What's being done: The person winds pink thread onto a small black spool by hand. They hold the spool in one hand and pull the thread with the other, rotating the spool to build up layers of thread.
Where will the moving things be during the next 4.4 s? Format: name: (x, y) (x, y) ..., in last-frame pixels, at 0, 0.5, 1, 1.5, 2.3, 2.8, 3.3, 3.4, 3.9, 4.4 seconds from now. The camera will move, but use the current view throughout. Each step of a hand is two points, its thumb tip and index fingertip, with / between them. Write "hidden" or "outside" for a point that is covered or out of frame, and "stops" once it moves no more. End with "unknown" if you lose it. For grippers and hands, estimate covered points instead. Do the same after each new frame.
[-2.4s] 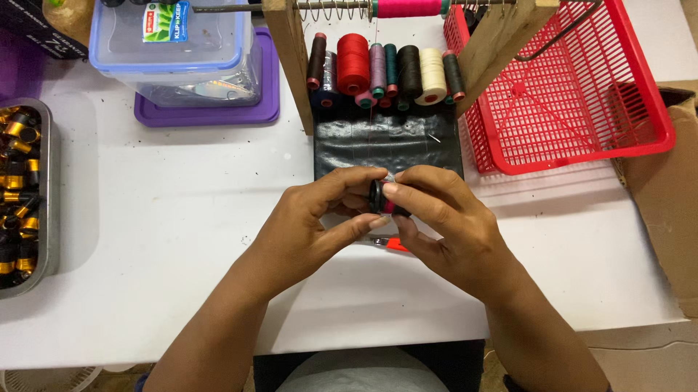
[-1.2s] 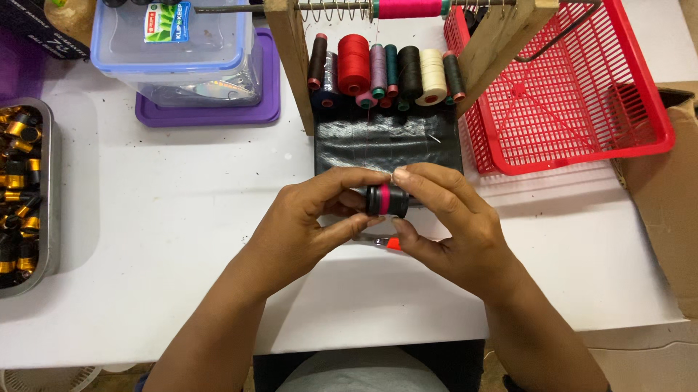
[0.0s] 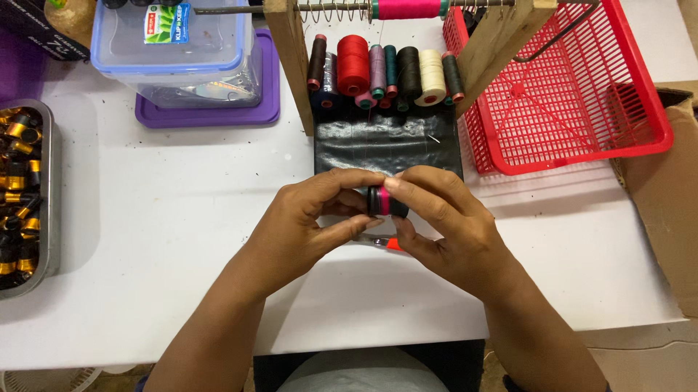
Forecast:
small black spool with pink bands: (387, 200) (386, 200) (386, 201) (388, 203) (436, 158) (385, 211) (442, 220) (472, 177) (440, 155) (390, 205)
strand of pink thread: (371, 139) (373, 140) (373, 137) (372, 137) (399, 195) (369, 187) (383, 192) (386, 193) (400, 198) (365, 191)
left hand: (366, 222)/(384, 181) (378, 224)/(385, 178) (369, 224)/(379, 160) (372, 228)/(378, 159) (378, 228)/(386, 219) (351, 195)/(353, 196) (369, 211)/(366, 173) (374, 219)/(377, 188) (383, 229)/(383, 225) (352, 193)/(352, 194)
right hand: (396, 211)/(392, 185) (395, 216)/(398, 181) (397, 210)/(380, 192) (396, 221)/(402, 183) (444, 172)/(456, 150) (396, 225)/(390, 198) (470, 224)/(452, 199) (500, 182)/(484, 157) (451, 160)/(452, 145) (400, 219)/(395, 192)

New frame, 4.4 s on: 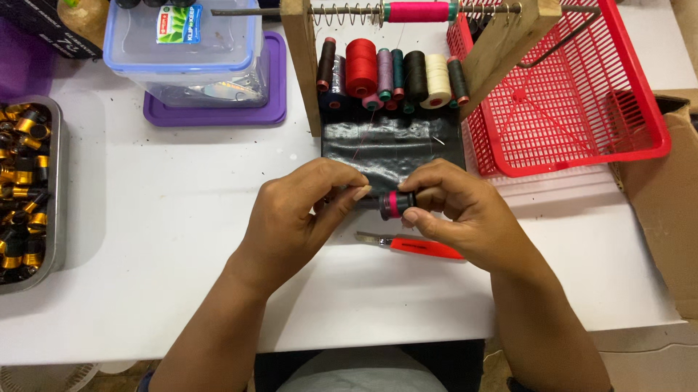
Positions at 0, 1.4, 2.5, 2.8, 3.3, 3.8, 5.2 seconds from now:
small black spool with pink bands: (397, 204) (460, 157) (407, 226) (432, 241) (484, 156) (429, 173) (479, 177)
strand of pink thread: (373, 189) (419, 200) (376, 200) (388, 204) (425, 195) (406, 205) (430, 196)
left hand: (362, 191)/(361, 191) (400, 234)/(399, 231) (360, 184)/(358, 182) (372, 194)/(368, 191) (393, 243)/(406, 229) (386, 233)/(385, 239) (390, 234)/(406, 204)
right hand: (406, 217)/(402, 191) (473, 159)/(474, 142) (422, 241)/(414, 212) (452, 251)/(442, 222) (505, 159)/(498, 141) (439, 182)/(445, 160) (507, 180)/(492, 159)

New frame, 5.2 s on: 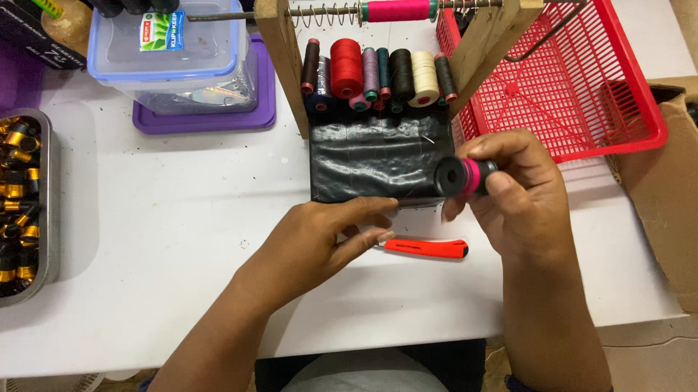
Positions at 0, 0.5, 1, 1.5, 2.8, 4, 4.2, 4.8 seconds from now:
small black spool with pink bands: (466, 176) (434, 162) (397, 199) (398, 231) (395, 202) (469, 164) (464, 158) (477, 163)
strand of pink thread: (418, 197) (402, 202) (373, 201) (369, 209) (372, 203) (411, 191) stops
left hand: (380, 236)/(395, 206) (385, 243)/(387, 242) (355, 211)/(355, 214) (352, 197)/(355, 198) (356, 215)/(354, 218) (380, 239)/(392, 215) (382, 242)/(394, 222) (375, 230)/(378, 227)
right hand: (494, 179)/(479, 157) (447, 166)/(447, 147) (406, 210)/(405, 183) (415, 243)/(404, 213) (406, 212)/(406, 189) (492, 168)/(483, 147) (486, 160)/(480, 143) (503, 155)/(484, 145)

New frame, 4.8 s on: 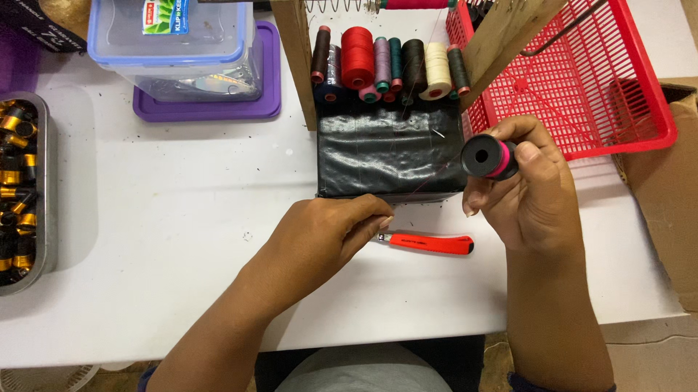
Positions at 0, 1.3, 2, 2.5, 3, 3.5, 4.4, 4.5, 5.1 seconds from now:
small black spool with pink bands: (491, 158) (413, 226) (456, 157) (406, 195) (404, 230) (442, 235) (450, 158) (440, 160) (401, 216)
strand of pink thread: (421, 188) (376, 199) (419, 193) (384, 199) (378, 203) (399, 209) (416, 195) (412, 197) (378, 200)
left hand: (385, 224)/(387, 222) (357, 188)/(361, 188) (395, 246)/(400, 232) (369, 214)/(368, 217) (362, 194)/(362, 196) (376, 206)/(374, 208) (394, 253)/(401, 242) (394, 249)/(398, 245) (360, 200)/(362, 204)
right hand: (519, 150)/(498, 140) (432, 231)/(417, 206) (473, 157)/(473, 142) (415, 203)/(417, 182) (420, 240)/(411, 215) (471, 233)/(453, 210) (467, 162)/(465, 144) (454, 166)/(455, 146) (416, 226)/(410, 200)

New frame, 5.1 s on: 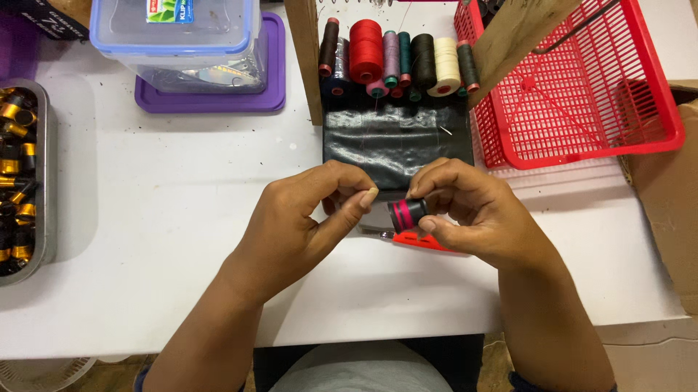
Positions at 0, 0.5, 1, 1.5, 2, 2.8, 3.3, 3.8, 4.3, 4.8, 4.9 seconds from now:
small black spool with pink bands: (407, 213) (424, 225) (491, 162) (457, 155) (415, 193) (428, 238) (505, 199) (468, 151) (424, 180) (409, 207) (412, 212)
strand of pink thread: (385, 197) (394, 200) (437, 187) (422, 195) (392, 200) (389, 200) (439, 190) (427, 183) (400, 190) (387, 191) (388, 193)
left hand: (368, 196)/(369, 201) (377, 196)/(376, 195) (410, 246)/(419, 218) (406, 251)/(411, 240) (378, 212)/(380, 217) (369, 184)/(367, 195) (392, 205)/(404, 190) (405, 223)/(414, 209) (381, 201)/(384, 205) (373, 190)/(373, 189) (371, 186)/(370, 187)
right hand: (422, 224)/(417, 198) (443, 233)/(436, 204) (516, 163)/(512, 146) (470, 158)/(476, 140) (424, 201)/(429, 179) (446, 244)/(441, 219) (543, 193)/(516, 175) (495, 153)/(489, 140) (436, 187)/(442, 162) (422, 211)/(418, 189) (425, 218)/(420, 193)

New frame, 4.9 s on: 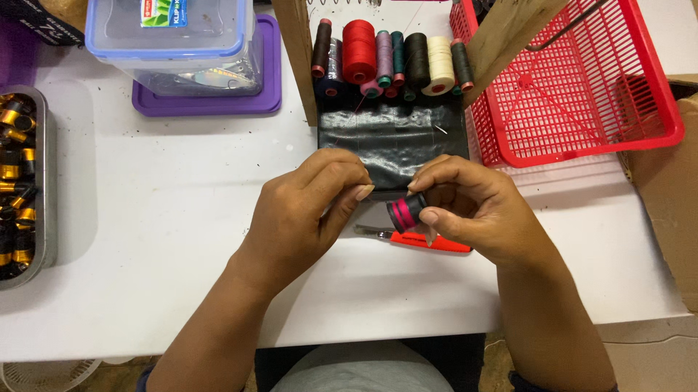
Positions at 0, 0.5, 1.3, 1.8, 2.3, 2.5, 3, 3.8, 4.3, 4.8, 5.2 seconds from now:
small black spool with pink bands: (407, 211) (430, 227) (411, 233) (498, 203) (472, 151) (457, 152) (402, 202) (483, 205) (468, 153) (414, 186) (401, 216)
strand of pink thread: (382, 193) (413, 168) (384, 189) (428, 184) (424, 187) (419, 190) (386, 191) (427, 191) (429, 186) (395, 203) (382, 196)
left hand: (364, 185)/(363, 187) (368, 185)/(387, 153) (357, 180)/(369, 161) (380, 195)/(381, 170) (398, 225)/(402, 219) (399, 229)/(402, 221) (367, 198)/(372, 198) (390, 221)/(392, 186) (399, 240)/(406, 226) (380, 223)/(379, 223) (365, 191)/(362, 194)
right hand: (420, 217)/(415, 193) (451, 232)/(439, 204) (426, 243)/(420, 213) (538, 207)/(516, 180) (495, 147)/(494, 135) (479, 150)/(478, 138) (413, 210)/(415, 187) (519, 206)/(502, 179) (490, 152)/(491, 138) (423, 193)/(430, 171) (414, 224)/(411, 201)

